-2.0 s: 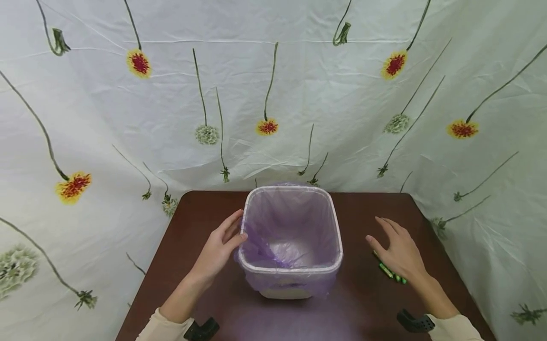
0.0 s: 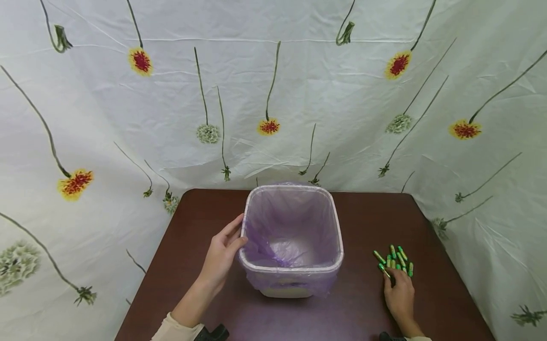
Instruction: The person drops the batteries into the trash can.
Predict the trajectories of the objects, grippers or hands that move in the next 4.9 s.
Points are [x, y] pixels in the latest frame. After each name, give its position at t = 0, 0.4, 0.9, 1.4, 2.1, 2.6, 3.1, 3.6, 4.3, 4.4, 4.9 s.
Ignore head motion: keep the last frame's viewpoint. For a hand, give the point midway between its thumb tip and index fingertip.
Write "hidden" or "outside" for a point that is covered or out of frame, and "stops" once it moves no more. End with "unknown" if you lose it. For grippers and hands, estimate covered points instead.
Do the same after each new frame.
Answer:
green and gold battery: [385, 271] [385, 270] [387, 261] [380, 245] [367, 222] [349, 204] [321, 192] [295, 192] hidden hidden hidden
right hand: [374, 272] [378, 270] [379, 261] [371, 245] [359, 222] [341, 204] [312, 193] [287, 192] [291, 188] [293, 189] [310, 194]

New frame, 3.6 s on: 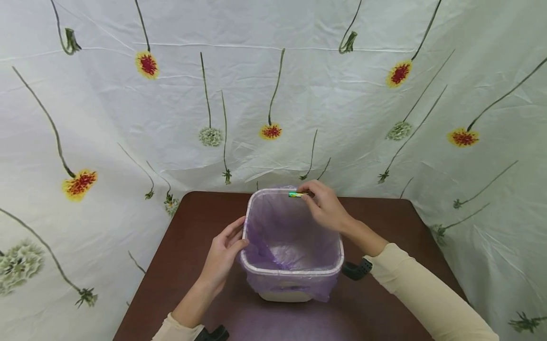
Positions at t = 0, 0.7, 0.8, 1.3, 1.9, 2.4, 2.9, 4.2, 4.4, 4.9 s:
right hand: [289, 195] [292, 191] [295, 192] [311, 197] [333, 204] [353, 214] [373, 224] [414, 274] [412, 282] [415, 284]

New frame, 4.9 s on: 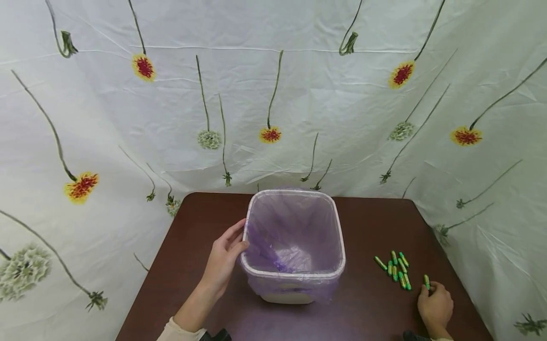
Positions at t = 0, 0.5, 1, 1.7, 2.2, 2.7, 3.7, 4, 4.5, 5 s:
green and gold battery: [426, 281] [429, 277] [424, 267] [406, 244] [386, 223] [365, 204] [311, 200] [295, 255] stops
right hand: [418, 285] [422, 280] [417, 268] [397, 244] [377, 223] [356, 206] [305, 197] [311, 196] [325, 204] [341, 211]

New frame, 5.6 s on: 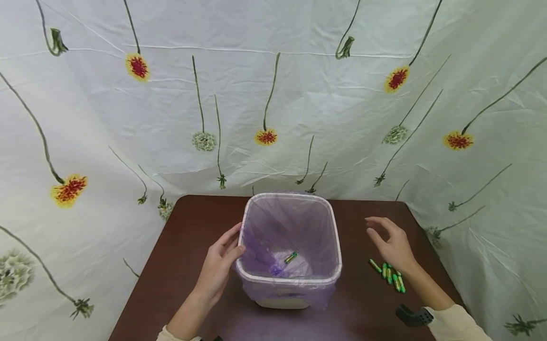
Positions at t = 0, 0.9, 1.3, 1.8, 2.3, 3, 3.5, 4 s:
green and gold battery: [402, 284] [402, 284] [402, 284] [402, 284] [405, 284] [407, 278] [406, 265] [396, 255]
right hand: [356, 224] [377, 241] [388, 254] [396, 272] [395, 280] [398, 277] [396, 264] [384, 252]

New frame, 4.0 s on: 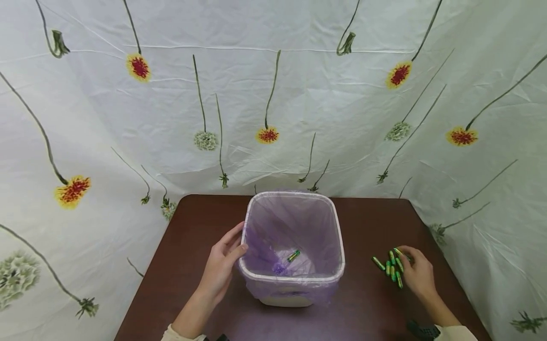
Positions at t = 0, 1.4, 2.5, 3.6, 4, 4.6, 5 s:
green and gold battery: [399, 253] [353, 206] [299, 197] [283, 273] stops
left hand: [236, 234] [236, 234] [237, 235] [240, 243] stops
right hand: [388, 250] [342, 207] [287, 199] [305, 208] [322, 210] [349, 215] [363, 223]

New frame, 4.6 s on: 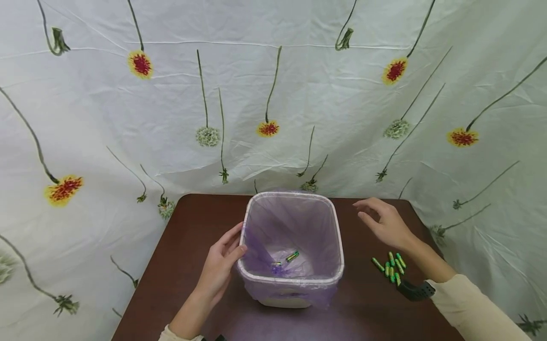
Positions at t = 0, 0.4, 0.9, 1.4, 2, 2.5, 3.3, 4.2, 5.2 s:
green and gold battery: [397, 279] [397, 279] [397, 279] [397, 279] [397, 279] [402, 281] [407, 280] [404, 258] [368, 219]
right hand: [345, 210] [359, 219] [374, 234] [387, 259] [387, 280] [389, 283] [398, 281] [392, 257] [358, 219]

